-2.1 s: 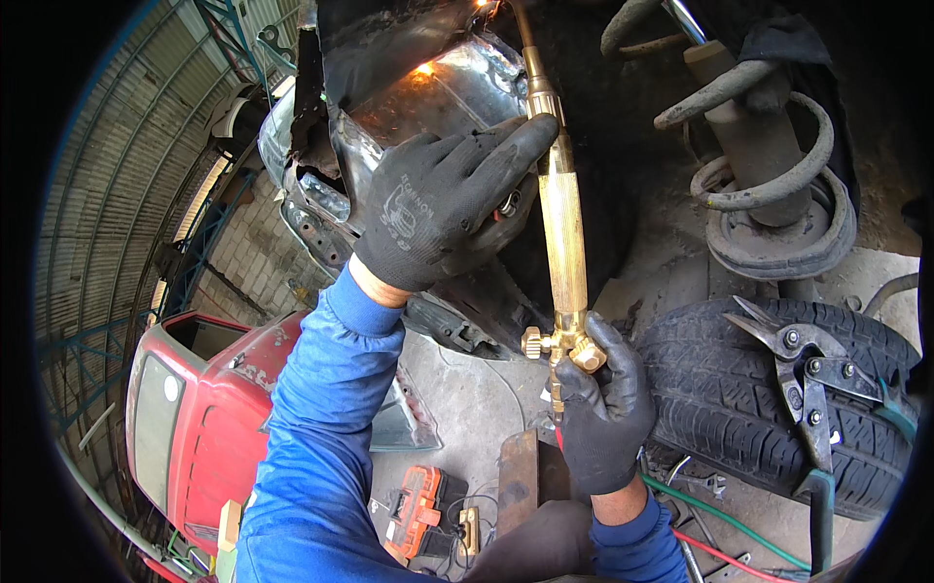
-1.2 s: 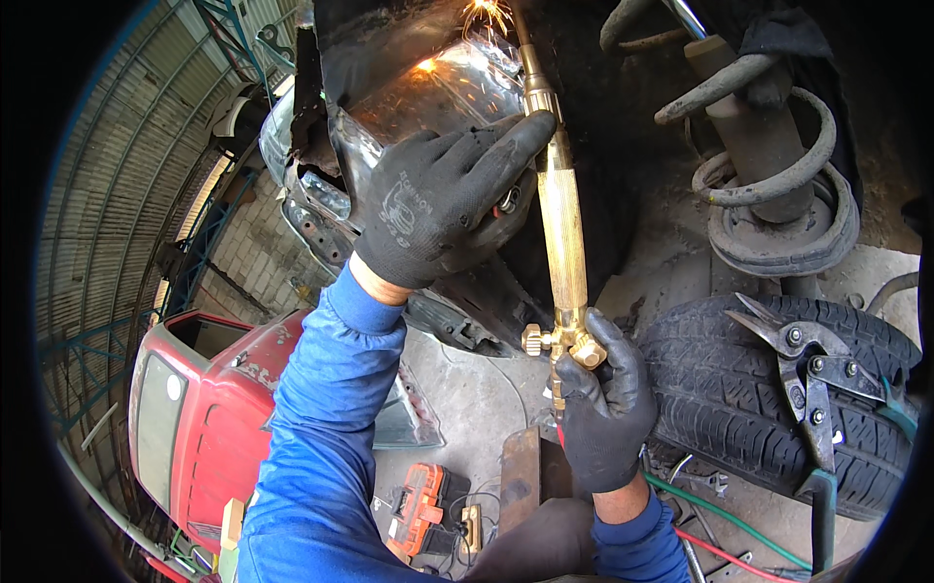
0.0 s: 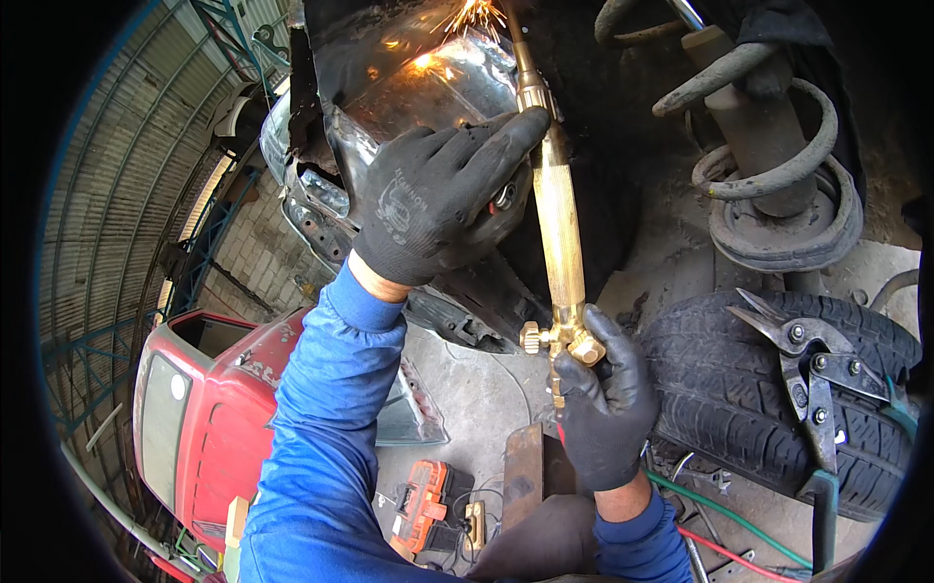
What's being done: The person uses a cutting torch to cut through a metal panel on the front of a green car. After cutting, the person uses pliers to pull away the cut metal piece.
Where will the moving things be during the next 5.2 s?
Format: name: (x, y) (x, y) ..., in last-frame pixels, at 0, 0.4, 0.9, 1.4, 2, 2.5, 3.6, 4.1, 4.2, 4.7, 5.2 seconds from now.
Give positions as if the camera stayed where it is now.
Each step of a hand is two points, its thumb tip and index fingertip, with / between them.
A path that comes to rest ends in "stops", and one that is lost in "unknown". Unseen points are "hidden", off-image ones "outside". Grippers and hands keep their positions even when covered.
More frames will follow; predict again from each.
brass gas torch: (558, 213) (561, 265) (547, 224) (545, 211) (546, 209) (545, 208) (541, 211) (540, 206) (540, 207) (542, 214) (544, 221)
small lighter with metal top: (501, 198) (498, 247) (488, 216) (492, 204) (493, 201) (490, 201) (489, 200) (491, 197) (492, 196) (490, 205) (490, 215)
left hand: (502, 174)/(542, 117) (500, 213)/(554, 180) (483, 185)/(526, 130) (491, 180)/(526, 117) (489, 176)/(526, 115) (493, 175)/(526, 115) (486, 171)/(522, 118) (490, 171)/(518, 117) (491, 171)/(519, 118) (492, 171)/(525, 124) (486, 186)/(531, 136)
right hand: (553, 365)/(585, 316) (536, 405)/(576, 367) (538, 374)/(570, 327) (539, 364)/(571, 315) (535, 359)/(568, 314) (536, 358)/(569, 312) (535, 353)/(567, 309) (537, 348)/(564, 303) (537, 348)/(564, 303) (528, 358)/(566, 310) (530, 362)/(566, 318)

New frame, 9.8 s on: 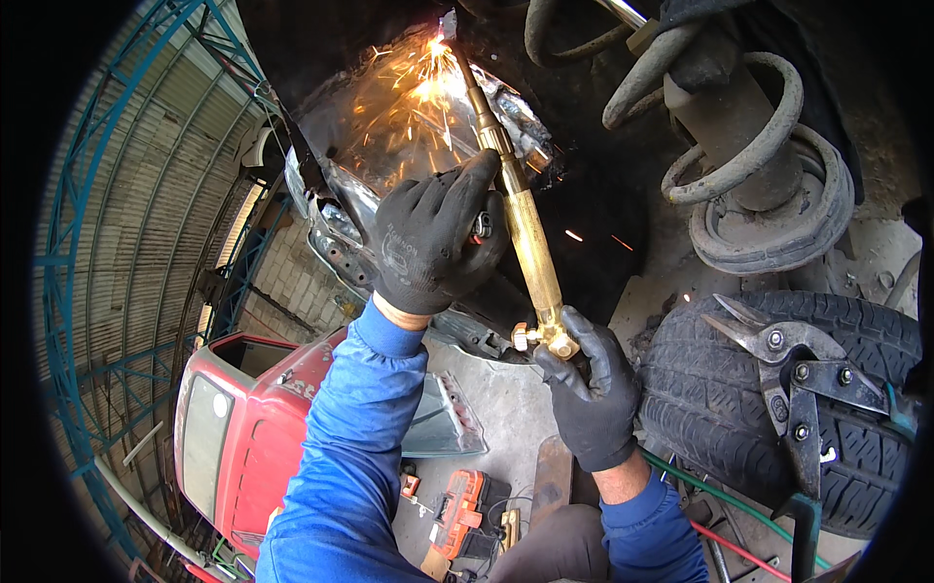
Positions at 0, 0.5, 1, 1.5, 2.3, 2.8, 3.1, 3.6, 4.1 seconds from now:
brass gas torch: (527, 229) (529, 231) (532, 235) (530, 232) (530, 231) (566, 250) (581, 237) (635, 257) (616, 579)
small lighter with metal top: (482, 227) (484, 228) (487, 229) (485, 228) (487, 225) (427, 291) (345, 215) (361, 216) (384, 234)
left hand: (478, 200)/(493, 155) (475, 204)/(489, 165) (487, 199)/(502, 164) (484, 199)/(499, 159) (487, 198)/(497, 159) (447, 222)/(429, 183) (358, 174)/(335, 145) (369, 181)/(372, 155) (396, 214)/(414, 183)
right hand: (534, 357)/(562, 316) (534, 358)/(563, 318) (537, 361)/(566, 321) (542, 354)/(566, 315) (538, 353)/(564, 313) (558, 388)/(590, 355) (578, 394)/(609, 355) (601, 438)/(632, 413) outside

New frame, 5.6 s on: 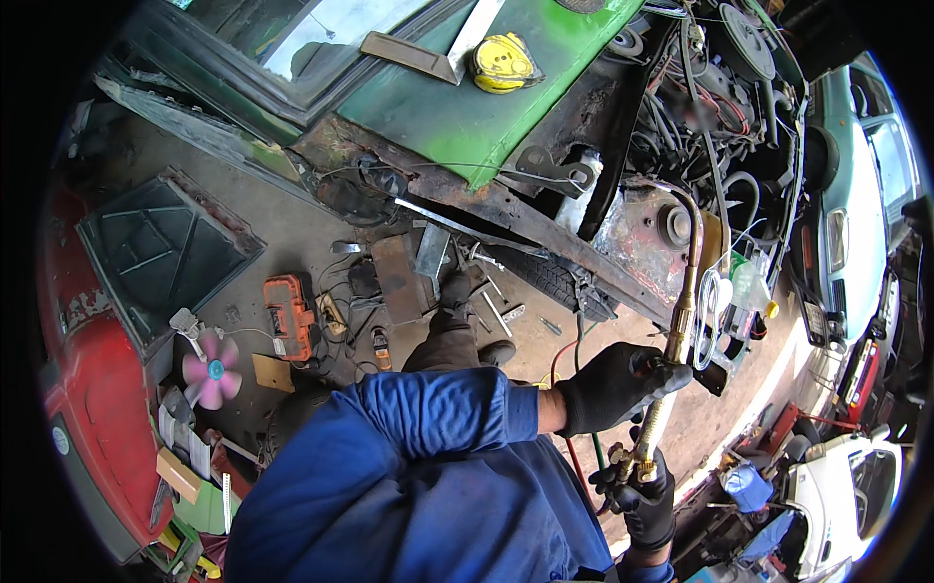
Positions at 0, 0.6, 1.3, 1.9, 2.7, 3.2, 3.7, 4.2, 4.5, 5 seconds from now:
brass gas torch: (673, 357) (670, 334) (652, 342) (623, 299) (634, 305) stops
small lighter with metal top: (647, 364) (654, 354) (641, 342) (593, 281) (590, 289) (592, 299) (592, 297) (590, 299) (590, 299) (592, 291)
left hand: (689, 376)/(662, 396) (683, 364)/(679, 364) (662, 336)/(655, 341) (629, 292)/(617, 305) (625, 298)/(613, 311) (619, 301)/(623, 318) (625, 303)/(626, 316) (621, 306)/(622, 320) (624, 308)/(619, 321) (626, 299)/(626, 310)
right hand: (616, 487)/(631, 432) (647, 458)/(648, 419) (676, 430)/(685, 378) (640, 437)/(652, 375) (651, 444)/(664, 403) (661, 440)/(670, 400) (659, 436)/(669, 397) stops

